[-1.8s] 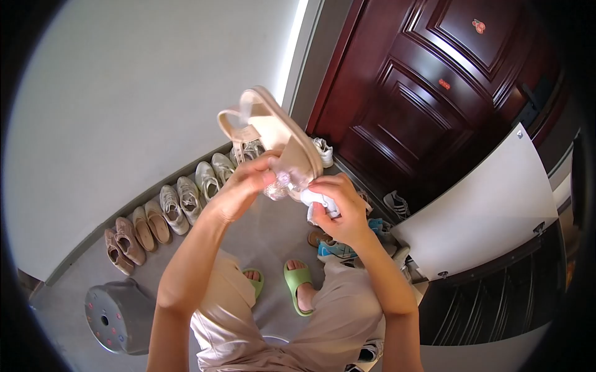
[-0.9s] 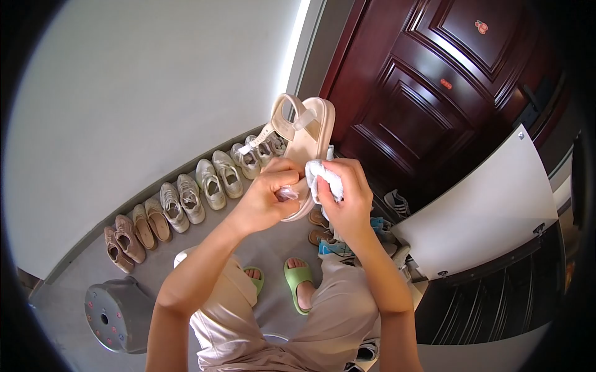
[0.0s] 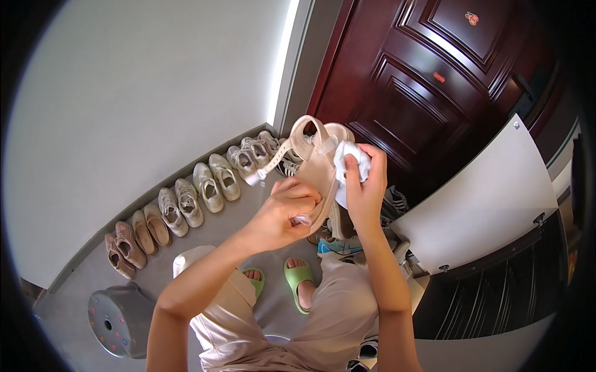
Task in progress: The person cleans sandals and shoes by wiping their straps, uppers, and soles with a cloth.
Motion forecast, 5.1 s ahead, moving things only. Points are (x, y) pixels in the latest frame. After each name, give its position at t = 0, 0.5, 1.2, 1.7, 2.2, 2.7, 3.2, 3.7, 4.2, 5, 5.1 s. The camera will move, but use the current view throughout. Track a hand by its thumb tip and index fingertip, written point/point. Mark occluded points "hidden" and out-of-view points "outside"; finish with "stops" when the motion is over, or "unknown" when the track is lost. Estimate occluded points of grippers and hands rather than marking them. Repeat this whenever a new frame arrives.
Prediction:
beige sandal with pink bow: (319, 174) (315, 173) (297, 169) (290, 166) (292, 180) (301, 186) (293, 183) (291, 186) (294, 178) (292, 183) (297, 173)
white cloth: (350, 166) (349, 165) (307, 176) (305, 183) (306, 188) (334, 174) (308, 178) (316, 169) (297, 184) (301, 187) (297, 196)
left hand: (303, 224)/(304, 219) (294, 174)/(285, 161) (288, 173)/(290, 165) (279, 167)/(283, 161) (277, 165)/(290, 168) (283, 170)/(295, 177) (286, 185)/(284, 169) (277, 163)/(287, 162) (279, 164)/(294, 160) stops
right hand: (348, 157)/(360, 147) (337, 165)/(349, 154) (318, 180)/(310, 162) (316, 193)/(303, 185) (312, 192)/(302, 177) (340, 172)/(336, 155) (306, 182)/(314, 159) (319, 171)/(325, 148) (298, 191)/(299, 172) (300, 195)/(303, 175) (297, 199)/(298, 179)

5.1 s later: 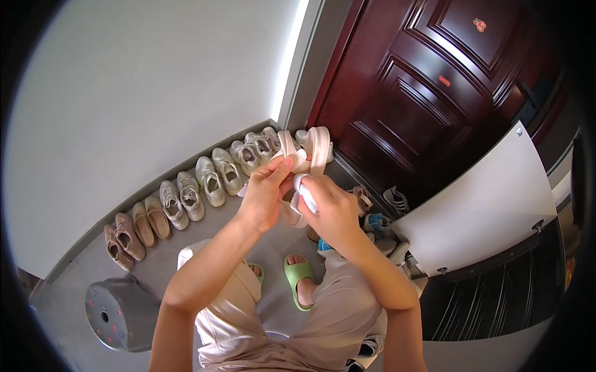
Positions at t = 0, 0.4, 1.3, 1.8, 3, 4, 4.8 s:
beige sandal with pink bow: (305, 169) (306, 186) (300, 180) (302, 207) (311, 205) (309, 176) (271, 167)
white cloth: (305, 193) (341, 168) (336, 181) (316, 183) (335, 173) (338, 184) (346, 211)
left hand: (288, 158)/(302, 157) (292, 160)/(304, 164) (270, 159)/(282, 164) (307, 180)/(318, 180) (310, 205)/(319, 205) (316, 237)/(319, 232) (323, 197)/(323, 188)
right hand: (305, 195)/(307, 175) (336, 169)/(343, 153) (339, 176)/(330, 168) (323, 188)/(319, 167) (336, 176)/(333, 159) (345, 184)/(338, 171) (332, 181)/(324, 183)

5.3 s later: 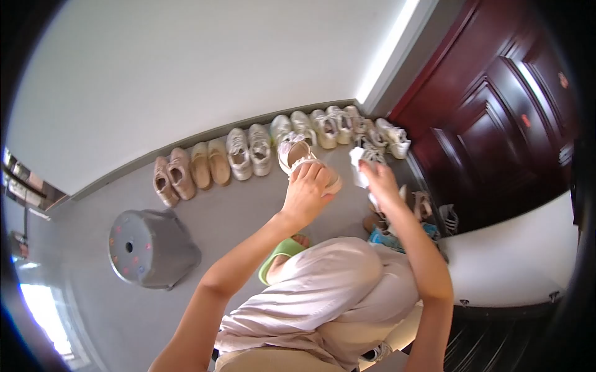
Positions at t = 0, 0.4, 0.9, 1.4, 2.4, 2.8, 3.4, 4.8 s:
beige sandal with pink bow: (305, 160) (213, 204) (218, 214) stops
beige sandal with pink bow: (422, 205) (422, 205) (422, 205) (422, 205) (438, 164) (450, 120) (404, 138) (435, 168)
white cloth: (360, 169) (371, 163) (377, 172) (428, 154) (443, 183) (445, 164) (468, 158) (464, 160)
left hand: (323, 199)/(322, 180) (231, 229)/(228, 220) (219, 221)/(218, 216) (420, 187)/(418, 184) (406, 202)/(402, 198) (419, 123)/(420, 124) (396, 122)/(391, 116) (434, 173)/(440, 162)
right hand: (362, 163)/(361, 171) (374, 157)/(371, 164) (361, 162)/(361, 165) (434, 169)/(430, 168) (444, 182)/(446, 180) (445, 170)/(458, 162) (473, 156)/(469, 147) (456, 163)/(459, 157)

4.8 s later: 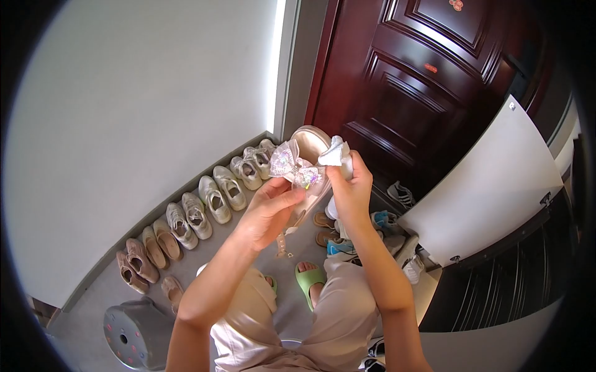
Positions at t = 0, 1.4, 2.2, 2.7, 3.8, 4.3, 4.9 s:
beige sandal with pink bow: (304, 181) (277, 170) (267, 168) (251, 170) (275, 170) (274, 172) (268, 171)
white cloth: (336, 155) (319, 170) (311, 181) (299, 179) (319, 168) (299, 184) (288, 200)
left hand: (298, 189)/(305, 175) (258, 158)/(272, 149) (285, 171)/(278, 159) (274, 167)/(266, 159) (274, 167)/(281, 147) (267, 164)/(273, 150) (252, 158)/(268, 144)
right hand: (327, 164)/(331, 155) (336, 184)/(333, 158) (326, 181)/(316, 157) (295, 187)/(301, 163) (329, 181)/(320, 156) (304, 191)/(293, 174) (296, 200)/(282, 192)

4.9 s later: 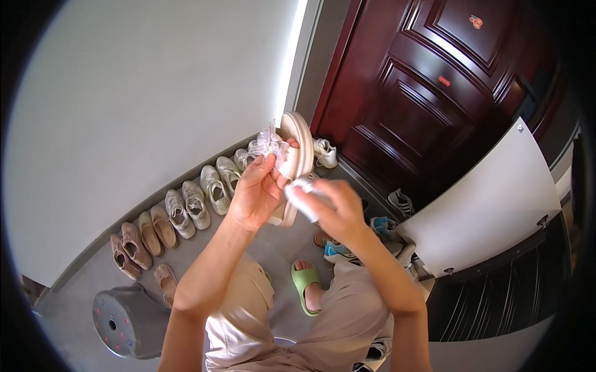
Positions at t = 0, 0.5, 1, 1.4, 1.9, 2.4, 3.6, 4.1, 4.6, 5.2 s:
beige sandal with pink bow: (290, 167) (296, 177) (290, 181) (265, 170) (262, 171) (271, 174) (282, 183) (280, 179) (277, 170) (310, 170)
white cloth: (302, 198) (333, 189) (339, 190) (320, 192) (331, 190) (356, 196) (330, 208) (334, 199) (355, 183) (369, 180)
left hand: (269, 153)/(285, 140) (282, 168)/(294, 155) (281, 175)/(293, 166) (297, 178)/(295, 161) (299, 184)/(294, 173) (295, 181)/(296, 168) (291, 189)/(300, 178) (295, 192)/(301, 180) (307, 211)/(322, 190) (308, 208)/(319, 193)
right hand: (309, 200)/(297, 190) (332, 194)/(322, 182) (340, 197)/(332, 182) (321, 209)/(313, 199) (331, 196)/(323, 184) (352, 206)/(347, 192) (330, 218)/(318, 207) (338, 208)/(323, 194) (334, 193)/(347, 165) (363, 186)/(370, 165)

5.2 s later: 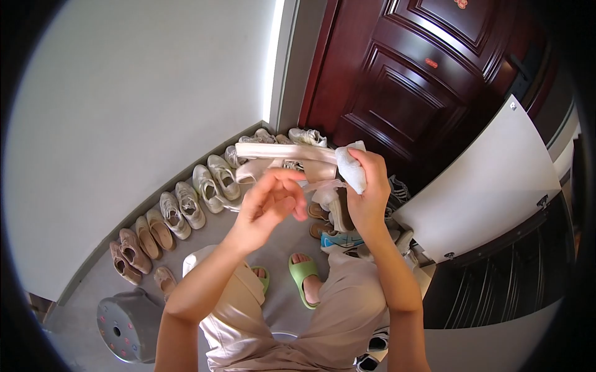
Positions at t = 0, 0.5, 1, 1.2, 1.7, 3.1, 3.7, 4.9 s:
beige sandal with pink bow: (289, 160) (292, 176) (301, 173) (304, 176) (298, 176) (297, 173) (313, 166) (300, 152)
white cloth: (351, 166) (347, 179) (367, 161) (346, 155) (300, 177) (331, 153) (294, 185) (310, 175)
left hand: (287, 198)/(297, 182) (278, 199)/(262, 146) (281, 198)/(266, 167) (287, 201)/(264, 165) (292, 197)/(266, 165) (294, 193)/(271, 169) (296, 206)/(276, 159) (279, 168)/(275, 158)
right hand: (346, 173)/(350, 150) (336, 181)/(340, 160) (364, 175)/(371, 142) (354, 170)/(344, 143) (307, 187)/(297, 169) (329, 170)/(326, 144) (301, 196)/(293, 183) (317, 189)/(307, 174)

